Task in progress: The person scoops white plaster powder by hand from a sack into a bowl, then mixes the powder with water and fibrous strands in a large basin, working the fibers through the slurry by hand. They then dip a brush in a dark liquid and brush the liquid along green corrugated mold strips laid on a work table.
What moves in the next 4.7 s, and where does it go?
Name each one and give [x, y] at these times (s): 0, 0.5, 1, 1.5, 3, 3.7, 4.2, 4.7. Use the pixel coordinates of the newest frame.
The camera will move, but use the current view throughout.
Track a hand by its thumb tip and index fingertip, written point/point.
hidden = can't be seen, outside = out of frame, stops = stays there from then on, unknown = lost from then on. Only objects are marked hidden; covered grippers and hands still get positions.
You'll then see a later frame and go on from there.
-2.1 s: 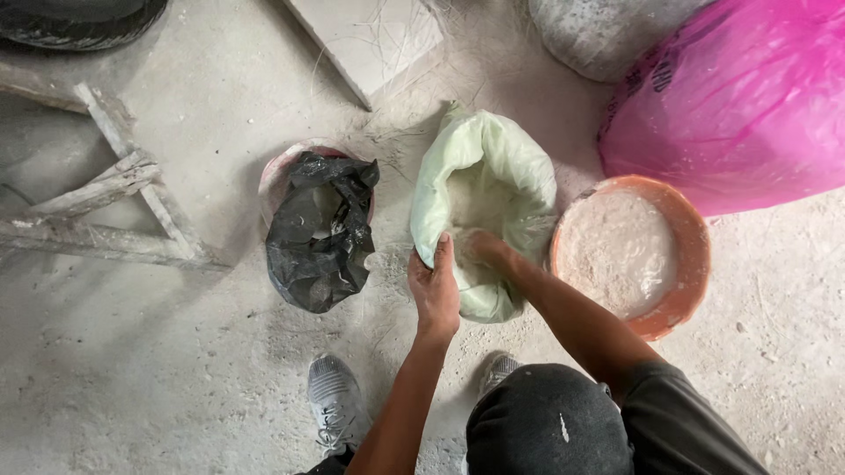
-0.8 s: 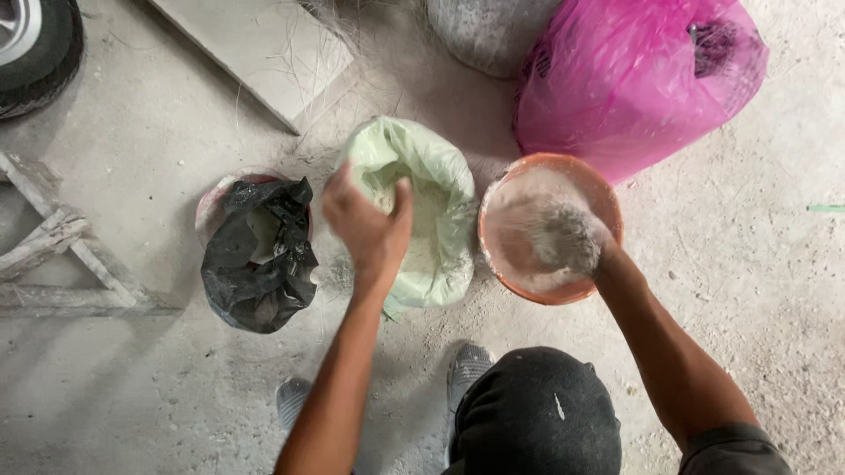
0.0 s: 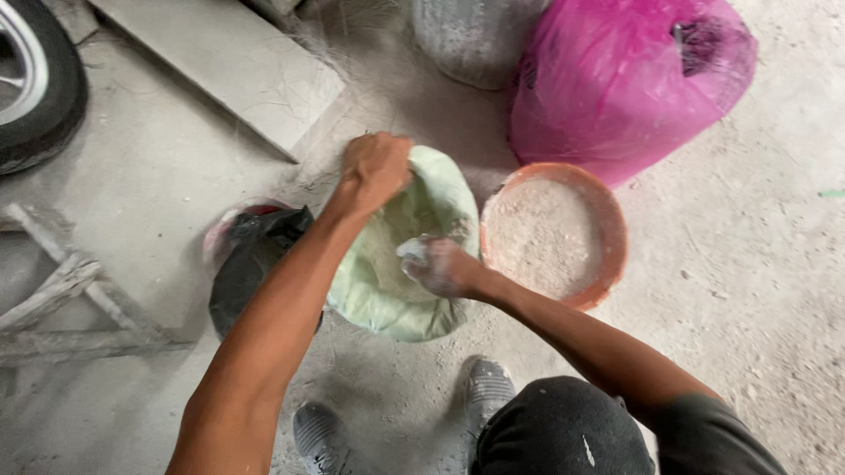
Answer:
open pale green plaster sack: [404, 243] [359, 265] [385, 277] [379, 257] [401, 226] [389, 224] [393, 236] [387, 243]
left hand: [404, 171]/[401, 159] [372, 193]/[372, 186] [378, 167]/[382, 165] [380, 173]/[367, 139] [388, 292]/[373, 281] [346, 288]/[369, 267] [345, 304]/[369, 275] [346, 289]/[334, 269]
right hand: [409, 257]/[404, 251] [356, 265]/[358, 267] [367, 294]/[358, 314] [371, 253]/[351, 266] [508, 236]/[507, 225] [365, 269]/[366, 263] [374, 278]/[363, 285] [392, 262]/[381, 255]

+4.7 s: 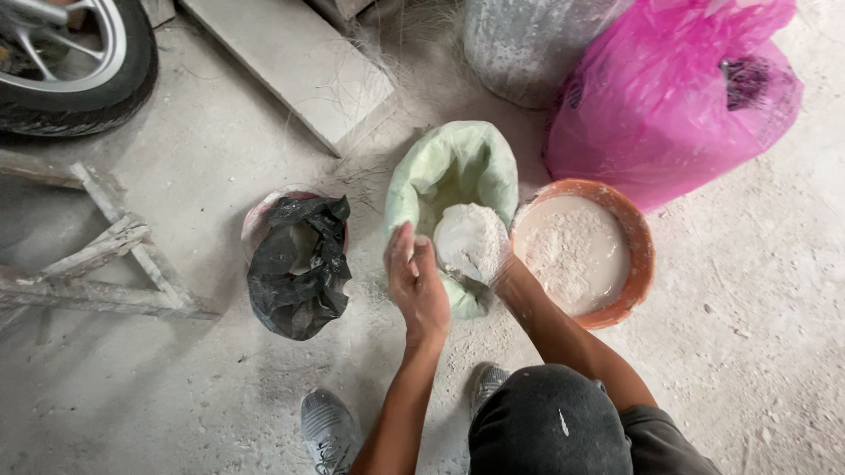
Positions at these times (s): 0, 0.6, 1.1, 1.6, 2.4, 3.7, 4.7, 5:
open pale green plaster sack: [452, 214] [452, 214] [452, 214] [452, 214] [456, 218] [432, 200] stops
left hand: [419, 242]/[405, 229] [455, 258]/[432, 243] [490, 253]/[491, 245] [465, 256]/[435, 241] [426, 262]/[402, 248] [473, 138]/[462, 115] [249, 264]/[252, 240] [249, 266]/[243, 242]
right hand: [455, 235]/[445, 228] [582, 232]/[573, 226] [593, 236]/[587, 232] [609, 215]/[604, 208] [410, 253]/[409, 254] [605, 228]/[597, 236] [273, 256]/[278, 255] [267, 258]/[270, 258]

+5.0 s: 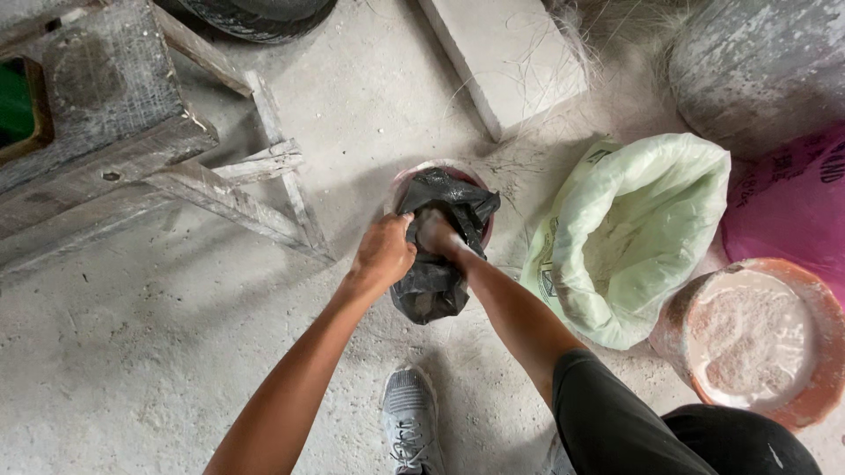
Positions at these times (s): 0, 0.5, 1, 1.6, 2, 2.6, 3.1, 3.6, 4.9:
orange plastic bowl: [755, 340] [755, 340] [755, 340] [742, 354] [741, 350] [738, 364] outside hidden hidden
left hand: [410, 244]/[408, 215] [499, 185]/[488, 157] [804, 350]/[798, 320] [804, 302]/[803, 268] [828, 299]/[819, 272] outside/[844, 290] outside unknown
right hand: [411, 233]/[412, 232] [527, 197]/[530, 215] [822, 336]/[810, 330] [819, 342]/[810, 339] outside outside outside unknown

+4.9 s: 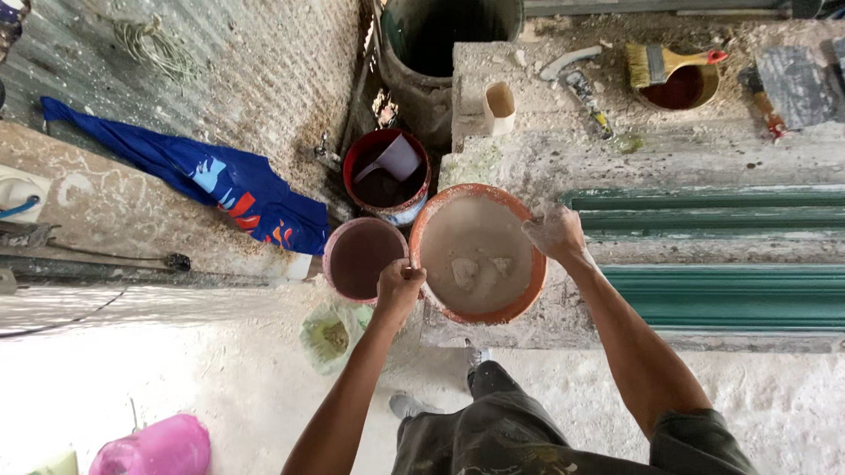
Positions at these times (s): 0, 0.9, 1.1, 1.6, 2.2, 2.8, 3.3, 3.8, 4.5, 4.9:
orange plastic bowl: [478, 255] [509, 219] [509, 219] [509, 219] [509, 219] hidden hidden hidden hidden hidden
left hand: [425, 270]/[424, 269] [207, 333]/[230, 323] [271, 410]/[296, 397] [185, 451]/[224, 407] outside outside outside outside outside outside
right hand: [529, 224]/[534, 220] [329, 406]/[341, 385] [288, 393]/[275, 383] outside/[454, 453] [338, 452]/[355, 435] outside outside outside outside outside

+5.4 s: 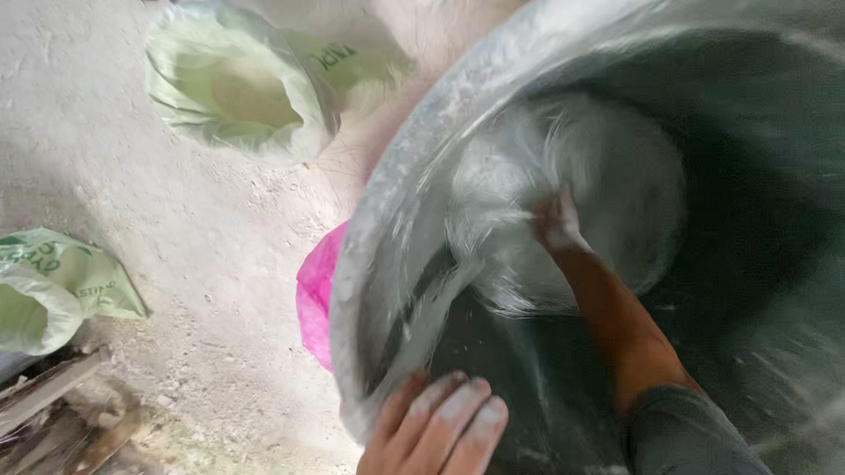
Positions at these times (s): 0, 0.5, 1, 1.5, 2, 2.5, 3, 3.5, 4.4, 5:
bunch of white fibrous strands: [554, 201] [646, 202] [712, 283] [686, 314] [652, 288] [731, 259] [658, 252] [569, 228] [592, 193] [642, 260]
left hand: [506, 453]/[490, 409] [520, 445]/[492, 399] [518, 412]/[491, 382] [516, 412]/[495, 379] [516, 412]/[497, 377] [514, 412]/[496, 379] [514, 419]/[495, 388] [510, 451]/[495, 414] outside/[482, 435] [504, 419]/[486, 387]
right hand: [536, 196]/[549, 183] [676, 233]/[714, 198] [682, 261]/[789, 181] [653, 282]/[780, 190] [673, 267]/[717, 224] [679, 261]/[674, 242] [679, 263]/[700, 229] [605, 244]/[615, 239] [634, 198]/[665, 157] [612, 270]/[695, 212]

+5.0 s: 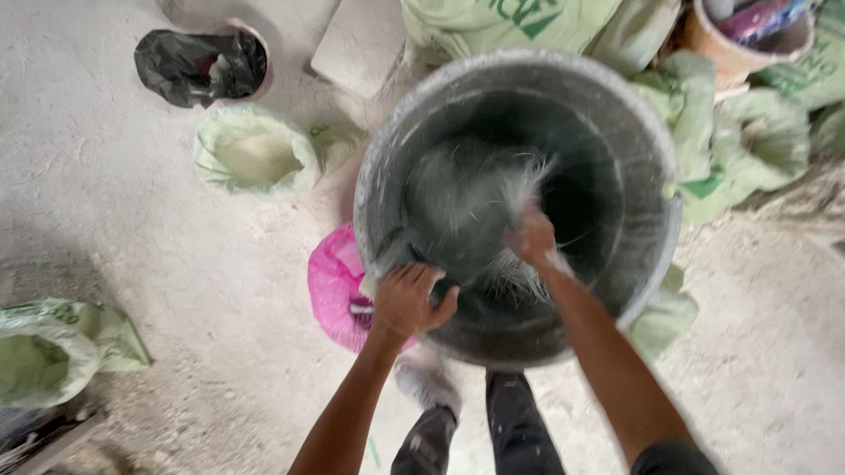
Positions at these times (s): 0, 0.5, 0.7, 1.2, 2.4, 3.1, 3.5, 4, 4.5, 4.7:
bunch of white fibrous strands: [518, 218] [518, 217] [518, 216] [530, 224] [533, 205] [479, 210] [472, 212] [477, 225] [539, 169] [538, 198]
left hand: [450, 287]/[438, 276] [450, 286]/[440, 274] [450, 286]/[439, 275] [450, 286]/[436, 274] [452, 288]/[439, 278] [451, 289]/[438, 280] [449, 302]/[438, 287] [436, 319]/[439, 318] [454, 296]/[440, 281] [452, 291]/[441, 278]
right hand: [506, 230]/[538, 188] [514, 246]/[529, 194] [523, 229]/[541, 186] [540, 211]/[573, 177] [542, 211]/[547, 199] [528, 202]/[520, 195] [496, 210]/[494, 205] [464, 230]/[461, 217] [551, 178]/[566, 145] [542, 186]/[572, 148]

